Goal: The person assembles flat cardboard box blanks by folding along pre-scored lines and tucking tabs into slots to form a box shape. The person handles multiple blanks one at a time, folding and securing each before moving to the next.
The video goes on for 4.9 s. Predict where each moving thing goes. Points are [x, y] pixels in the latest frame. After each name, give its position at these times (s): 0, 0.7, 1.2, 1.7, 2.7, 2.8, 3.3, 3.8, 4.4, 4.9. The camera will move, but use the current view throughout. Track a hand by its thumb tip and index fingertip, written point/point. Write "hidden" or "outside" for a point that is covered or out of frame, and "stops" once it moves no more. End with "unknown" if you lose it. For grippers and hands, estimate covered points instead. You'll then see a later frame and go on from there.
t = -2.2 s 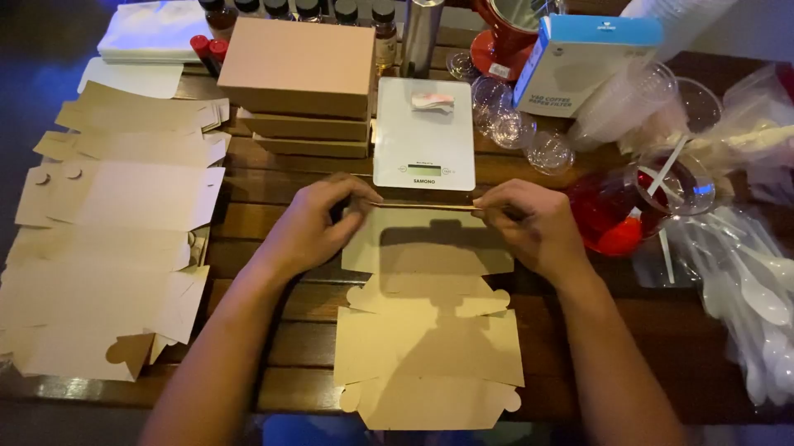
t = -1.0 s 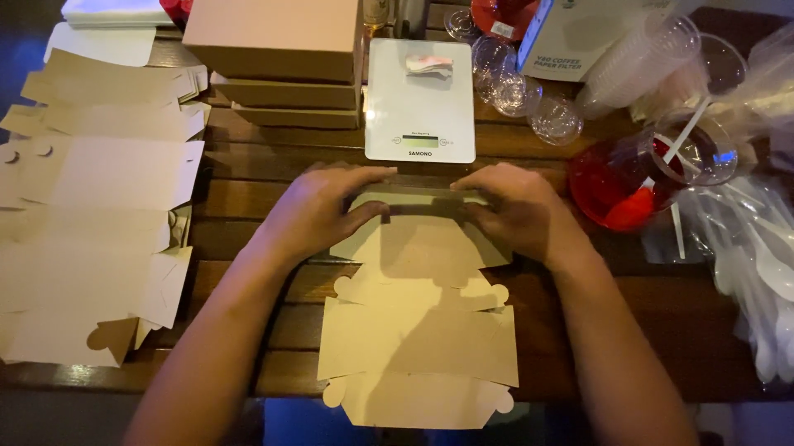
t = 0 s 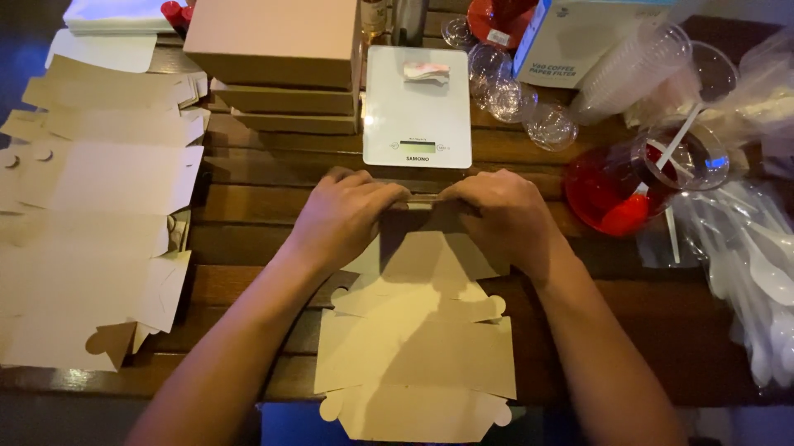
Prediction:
brown cardboard box blank: [416, 315] [417, 309] [423, 311] [421, 304] [430, 300] stops
left hand: [386, 204]/[398, 201] [393, 201]/[397, 200] [391, 201]/[402, 197] [390, 198]/[396, 199] [391, 226]/[402, 212] [383, 214]/[403, 210] [388, 213]/[406, 210] [392, 223]/[414, 217] [387, 216]/[391, 213] [388, 220]/[388, 209]
right hand: [460, 205]/[444, 199] [468, 197]/[448, 197] [474, 202]/[462, 200] [466, 207]/[457, 197] [460, 225]/[462, 218] [461, 222]/[462, 218] [444, 220]/[437, 210] [432, 217]/[429, 213] [434, 214]/[441, 206] [432, 217]/[430, 209]

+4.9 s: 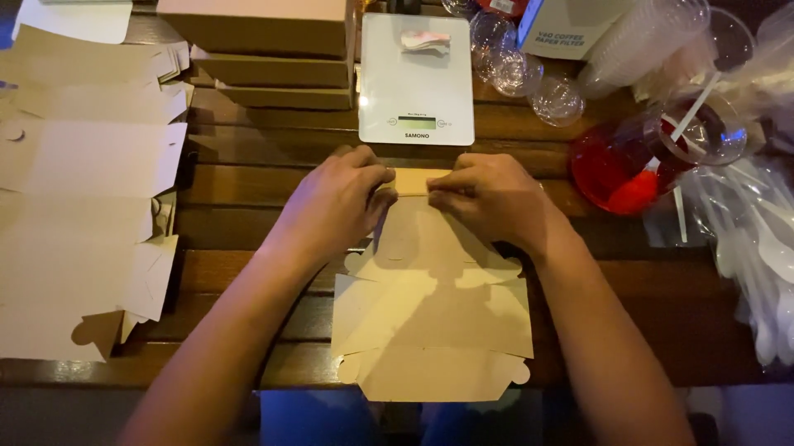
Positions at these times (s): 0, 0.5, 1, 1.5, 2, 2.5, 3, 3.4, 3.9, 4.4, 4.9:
left hand: [386, 201]/[386, 189] [382, 205]/[385, 194] [378, 217]/[391, 191] [401, 214]/[416, 208] [377, 195]/[383, 196] [378, 198]/[379, 203] [378, 196]/[378, 200] [373, 199]/[379, 195] [397, 212]/[413, 205] [372, 198]/[374, 203] [374, 200]/[376, 202]
right hand: [432, 197]/[430, 189] [425, 196]/[420, 184] [424, 196]/[411, 189] [456, 191]/[442, 177] [453, 190]/[443, 177] [420, 198]/[407, 191] [437, 192]/[422, 185] [469, 193]/[462, 183] [473, 192]/[464, 184] [420, 194]/[406, 189] [417, 194]/[407, 186]

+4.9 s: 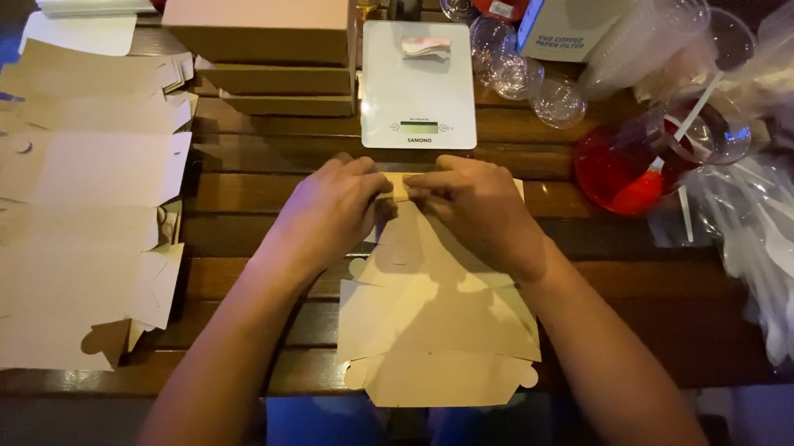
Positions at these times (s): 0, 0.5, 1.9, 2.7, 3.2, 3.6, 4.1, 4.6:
brown cardboard box blank: [437, 287] [436, 286] [437, 287] [438, 285] [439, 276] [430, 244] stops
left hand: [378, 204]/[380, 206] [396, 195]/[399, 195] [388, 204]/[379, 195] [445, 293]/[439, 259] [449, 300]/[448, 267] [428, 253]/[445, 246] [441, 266]/[435, 263] [370, 170]/[371, 171]
right hand: [421, 198]/[411, 190] [448, 191]/[438, 183] [480, 199]/[477, 194] [473, 195]/[466, 172] [478, 180]/[466, 169] [484, 157]/[477, 136] [486, 210]/[478, 186] [494, 233]/[479, 212]

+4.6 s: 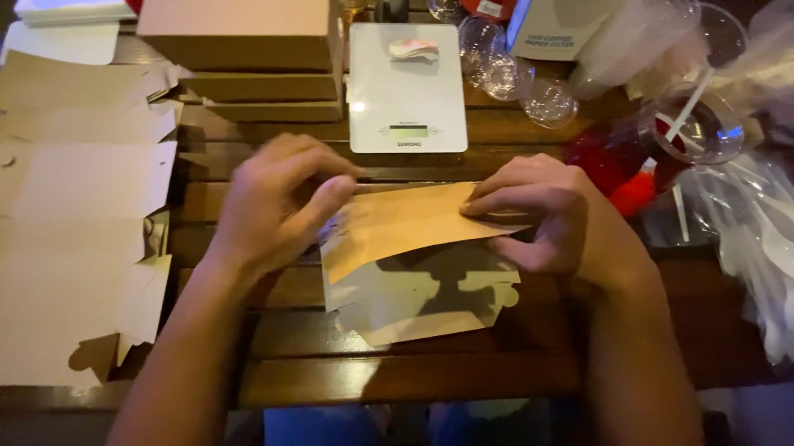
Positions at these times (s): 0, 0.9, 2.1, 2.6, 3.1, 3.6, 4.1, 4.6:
left hand: [351, 180]/[354, 180] [393, 233]/[406, 203] [383, 238]/[383, 222] [396, 242]/[395, 209] [395, 242]/[402, 203] [384, 240]/[388, 214] [370, 240]/[366, 206] [371, 241]/[373, 211]
right hand: [482, 239]/[465, 218] [448, 244]/[441, 216] [451, 225]/[444, 209] [413, 226]/[412, 215] [423, 212]/[425, 206] [443, 213]/[439, 199] [402, 214]/[408, 207] [392, 220]/[404, 213]

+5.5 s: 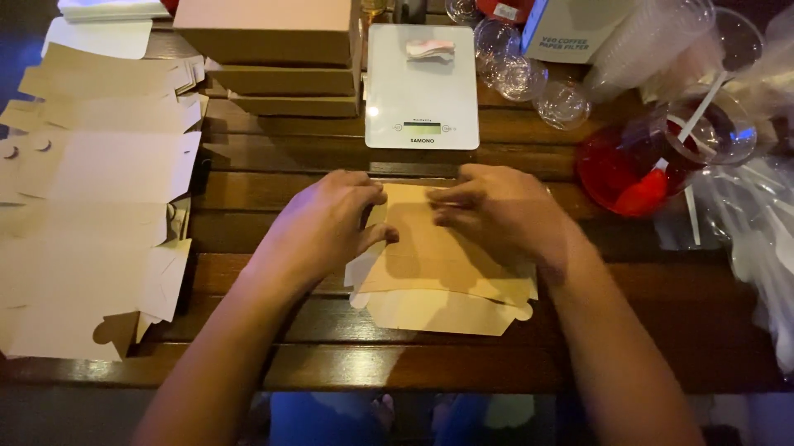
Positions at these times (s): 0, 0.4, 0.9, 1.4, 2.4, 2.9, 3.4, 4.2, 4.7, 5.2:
left hand: [386, 236]/[379, 208] [386, 252]/[383, 209] [387, 257]/[379, 216] [386, 256]/[380, 210] [386, 254]/[380, 216] [384, 253]/[379, 211] [382, 254]/[384, 210] [386, 251]/[383, 207] [461, 300]/[469, 211] [399, 267]/[403, 199]
right hand: [437, 213]/[442, 208] [495, 224]/[482, 208] [408, 209]/[417, 207] [428, 220]/[441, 210] [400, 206]/[406, 204] [491, 225]/[481, 208] [443, 219]/[440, 205] [492, 228]/[486, 211] [489, 229]/[484, 205] [488, 226]/[483, 204]

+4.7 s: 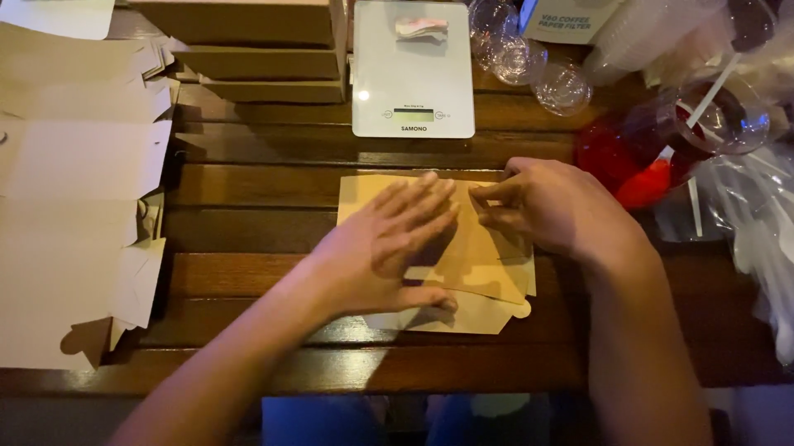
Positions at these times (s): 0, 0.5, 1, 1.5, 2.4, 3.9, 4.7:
brown cardboard box blank: [435, 249] [436, 250] [437, 250] [437, 250] [433, 250] [435, 232] [427, 222]
left hand: [457, 299]/[464, 204] [390, 264]/[394, 192] [392, 265]/[388, 200] [391, 266]/[386, 208] [387, 188]/[399, 148] [383, 219]/[367, 114] [350, 210]/[370, 158]
right hand: [485, 223]/[480, 197] [484, 220]/[479, 196] [488, 212]/[490, 200] [495, 215]/[488, 205] [443, 313]/[415, 180] [484, 175]/[504, 128] [528, 240]/[505, 198]

